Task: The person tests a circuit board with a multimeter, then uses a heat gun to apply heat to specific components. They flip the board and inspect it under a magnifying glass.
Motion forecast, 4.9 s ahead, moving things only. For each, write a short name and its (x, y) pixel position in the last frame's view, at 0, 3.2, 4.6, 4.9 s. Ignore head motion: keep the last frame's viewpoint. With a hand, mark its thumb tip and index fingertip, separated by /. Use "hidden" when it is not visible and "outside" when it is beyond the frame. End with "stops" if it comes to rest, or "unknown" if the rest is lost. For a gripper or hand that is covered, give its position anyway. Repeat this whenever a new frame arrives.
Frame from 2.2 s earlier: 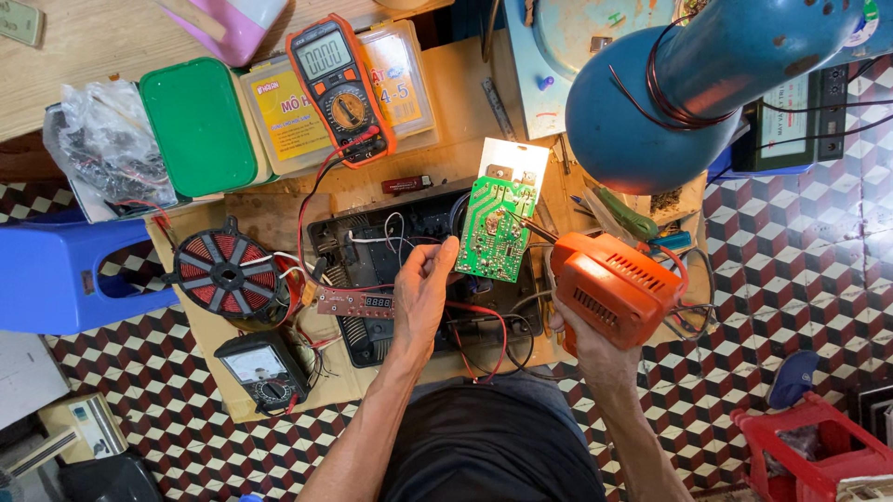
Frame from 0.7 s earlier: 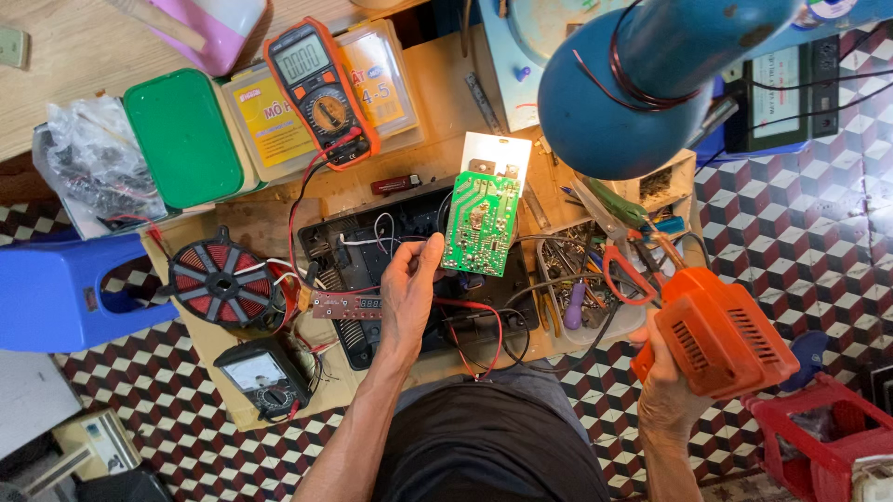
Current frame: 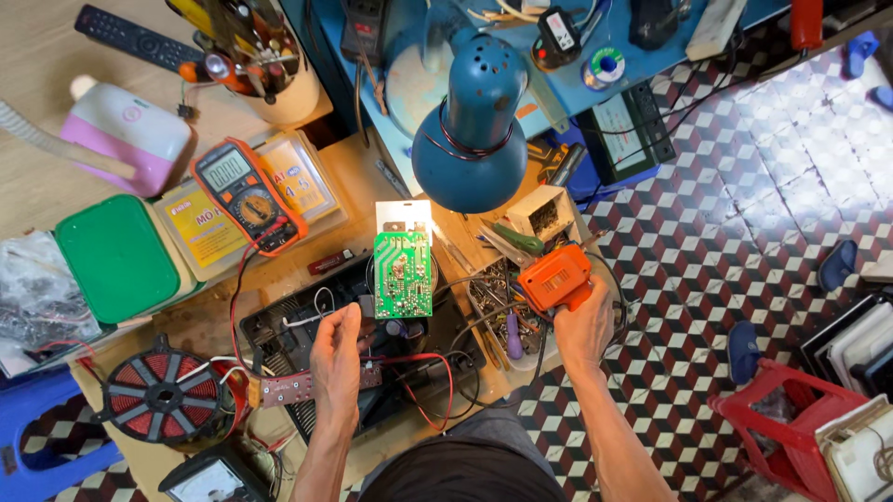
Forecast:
orange soldering gun: (557, 279) (577, 279) stops
gooseneck magnifier with pink and white base: (98, 145) outside (263, 288) (272, 288)
left hand: (349, 311)/(359, 311) outside (339, 258)/(333, 233) (350, 273)/(355, 239)

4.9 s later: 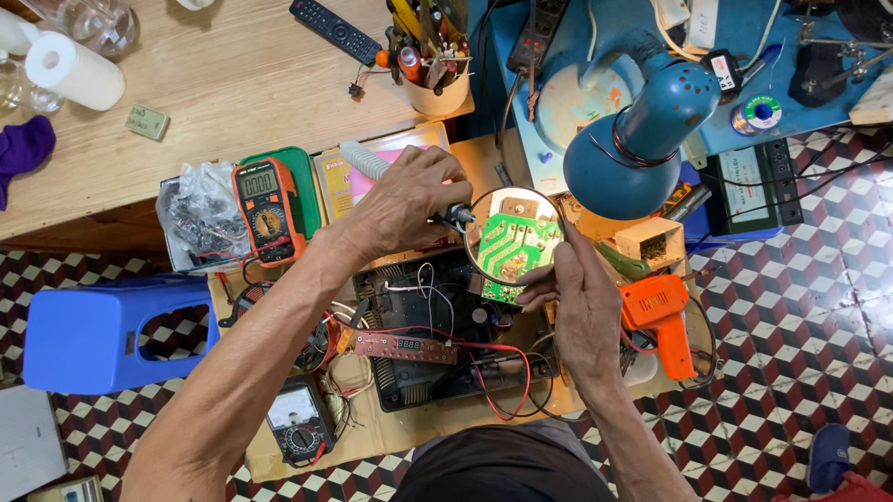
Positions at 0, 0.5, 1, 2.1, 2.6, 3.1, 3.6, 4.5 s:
gooseneck magnifier with pink and white base: (419, 199) (420, 190) (423, 173) (421, 191) (423, 192) (424, 189) (423, 185) (415, 176)
left hand: (447, 234)/(462, 203) (449, 225)/(460, 203) (432, 221)/(448, 167) (381, 170)/(372, 168) (382, 176)/(370, 166) (383, 164)/(373, 165) (382, 164)/(373, 163) (386, 151)/(368, 115)
right hand: (568, 247)/(550, 219) (552, 257)/(542, 235) (543, 249)/(537, 228) (548, 247)/(548, 227) (547, 251)/(551, 229) (550, 251)/(553, 228) (546, 252)/(555, 228) (561, 247)/(563, 230)

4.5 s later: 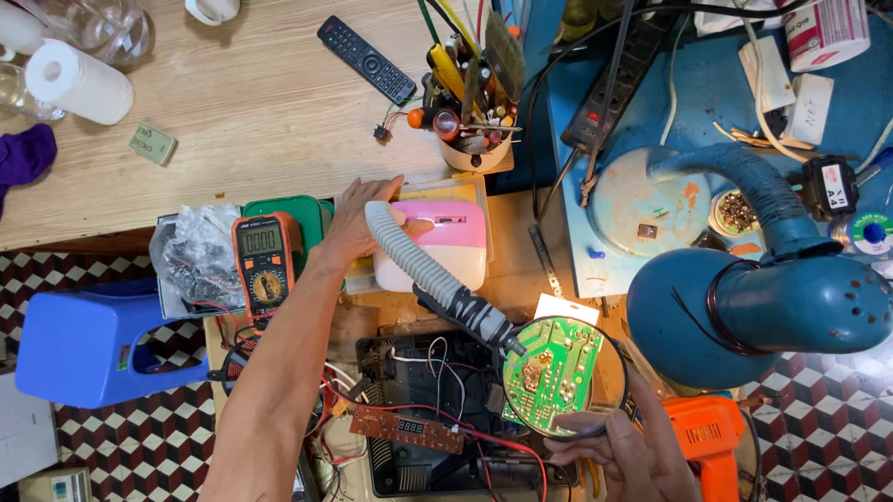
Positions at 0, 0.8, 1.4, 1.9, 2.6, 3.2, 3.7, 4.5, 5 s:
gooseneck magnifier with pink and white base: (455, 297) (452, 289) (461, 315) stops
clear plastic box with yellow label: (416, 230) (427, 239) (424, 259) stops
left hand: (419, 223)/(401, 176) (409, 234)/(351, 191) (373, 292)/(381, 285) (459, 384)/(455, 360) (516, 415)/(484, 371) (393, 380)/(414, 365) (456, 360)/(457, 345) (484, 336)/(490, 324) (483, 334)/(488, 324)
right hand: (625, 411)/(623, 367) (619, 400)/(615, 359) (643, 449)/(637, 396) (673, 458)/(680, 415) (587, 410)/(570, 400) outside (580, 491)/(578, 490) (581, 442)/(566, 429) (578, 430)/(564, 422)

